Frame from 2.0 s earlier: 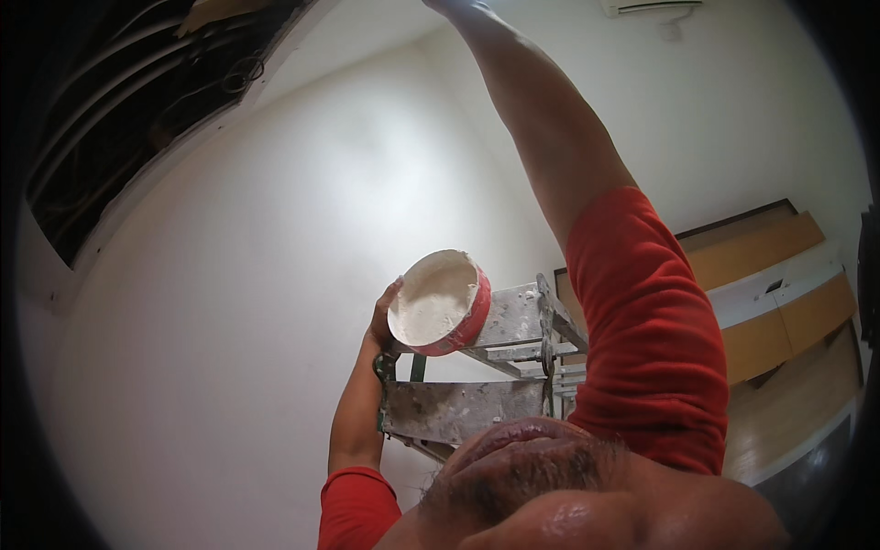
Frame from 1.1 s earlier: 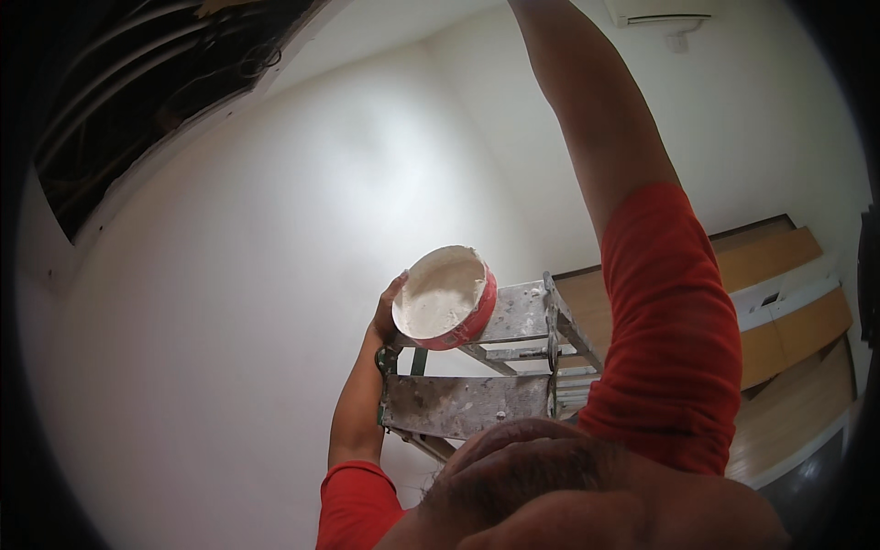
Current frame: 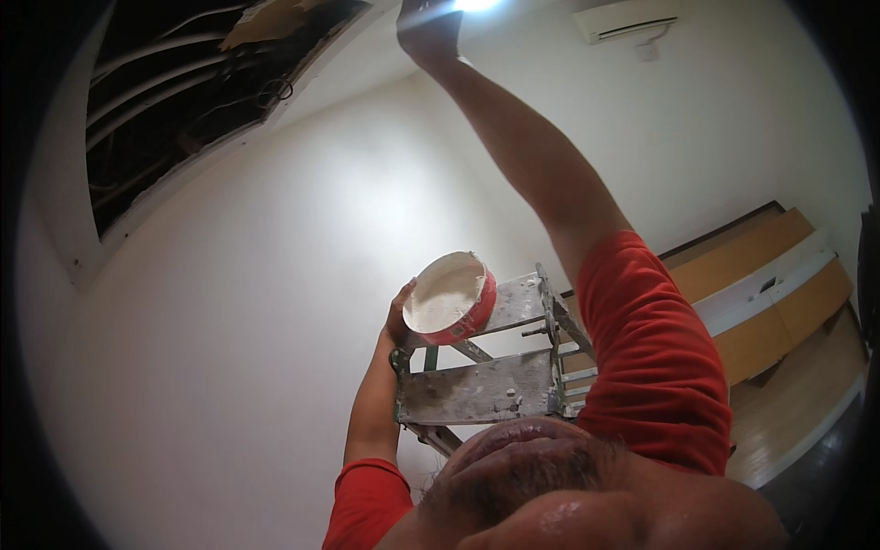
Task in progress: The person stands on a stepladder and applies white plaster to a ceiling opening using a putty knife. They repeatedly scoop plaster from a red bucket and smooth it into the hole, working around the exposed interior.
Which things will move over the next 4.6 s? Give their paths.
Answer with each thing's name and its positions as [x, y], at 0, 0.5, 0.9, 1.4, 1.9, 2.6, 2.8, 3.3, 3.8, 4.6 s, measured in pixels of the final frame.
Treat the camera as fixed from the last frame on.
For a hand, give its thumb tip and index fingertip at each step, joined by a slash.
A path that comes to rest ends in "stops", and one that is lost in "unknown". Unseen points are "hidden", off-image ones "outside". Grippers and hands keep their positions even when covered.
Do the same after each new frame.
right hand: outside outside [420, 17]/outside outside outside outside outside outside outside outside

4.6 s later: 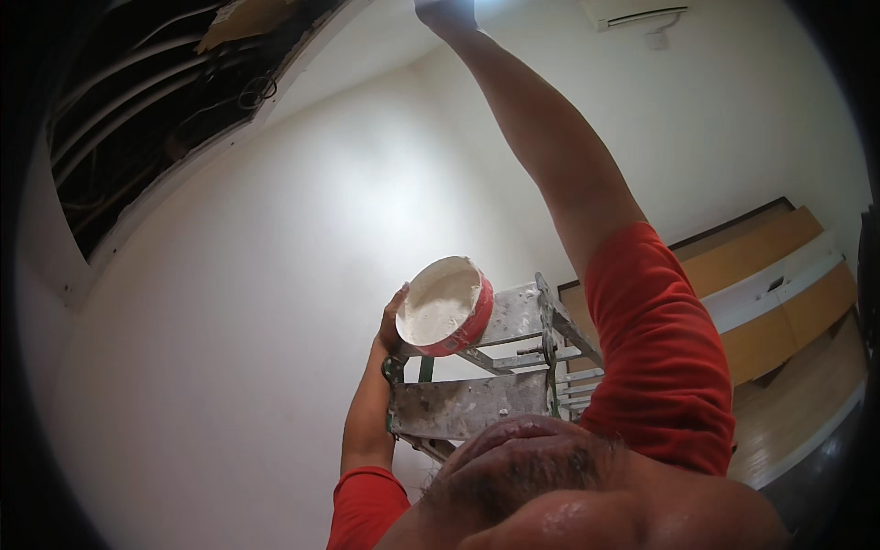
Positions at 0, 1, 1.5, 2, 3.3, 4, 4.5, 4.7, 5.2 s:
flat metal putty knife: hidden hidden hidden hidden [467, 268] [370, 180] hidden hidden hidden
right hand: outside outside outside outside [458, 266]/[458, 260] [361, 167]/[364, 158] outside outside outside

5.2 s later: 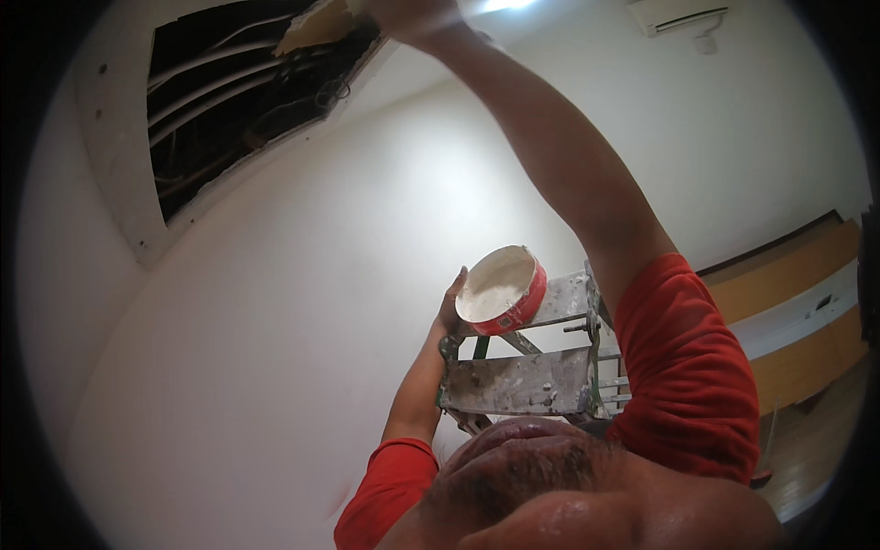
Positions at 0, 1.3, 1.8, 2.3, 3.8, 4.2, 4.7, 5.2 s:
flat metal putty knife: hidden hidden hidden hidden hidden [469, 165] [493, 286] [500, 286]
right hand: outside outside outside outside outside [448, 145]/[466, 139] [497, 281]/[498, 279] [510, 286]/[507, 269]

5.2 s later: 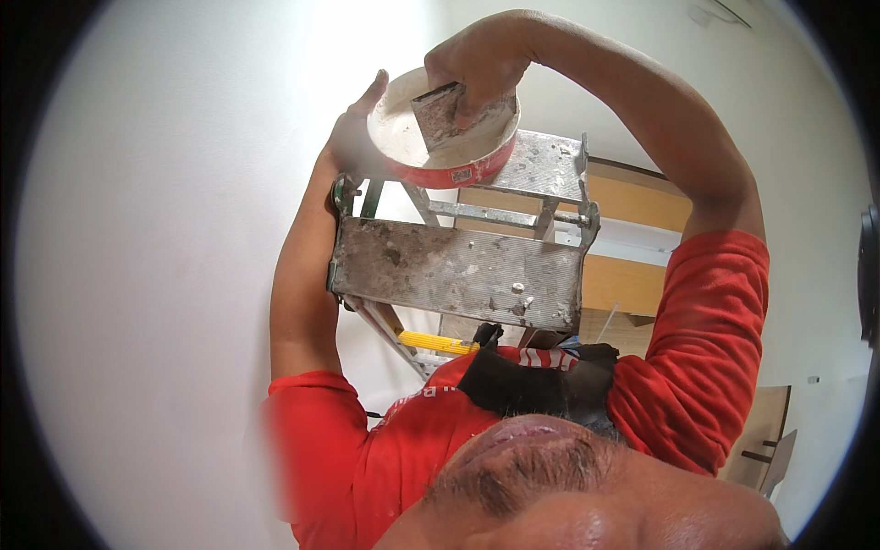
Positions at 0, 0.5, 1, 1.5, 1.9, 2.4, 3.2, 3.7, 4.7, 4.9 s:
flat metal putty knife: [443, 115] [475, 88] [474, 87] hidden hidden hidden hidden hidden hidden hidden
right hand: [465, 123]/[456, 96] [483, 87]/[463, 70] [463, 93]/[448, 92] unknown

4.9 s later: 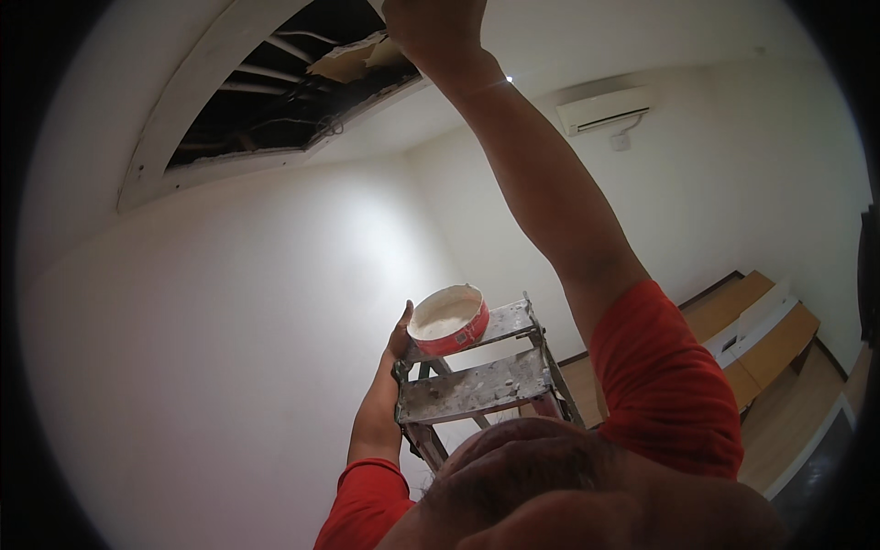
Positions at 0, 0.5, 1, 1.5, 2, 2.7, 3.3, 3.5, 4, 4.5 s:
flat metal putty knife: hidden hidden [450, 21] [451, 20] [466, 49] [482, 317] [486, 288] [501, 295] [502, 74] [474, 7]
right hand: outside outside [451, 21]/outside outside [461, 42]/[454, 28] [499, 310]/[479, 318] [477, 276]/[485, 286] [493, 291]/[505, 295] [500, 84]/[501, 73] outside

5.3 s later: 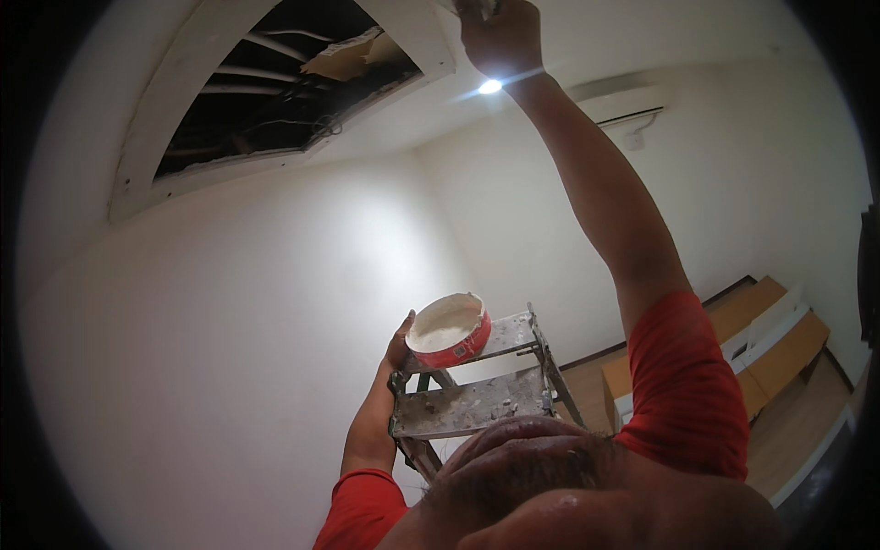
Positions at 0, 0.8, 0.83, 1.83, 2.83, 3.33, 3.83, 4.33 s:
flat metal putty knife: [474, 7] [469, 17] [474, 18] [470, 27] [421, 56] [430, 52] [440, 48] [451, 44]
right hand: outside [444, 1]/outside [447, 5]/outside outside [426, 55]/[432, 22] [439, 30]/[440, 5] [456, 32]/[454, 11] [451, 33]/[445, 7]

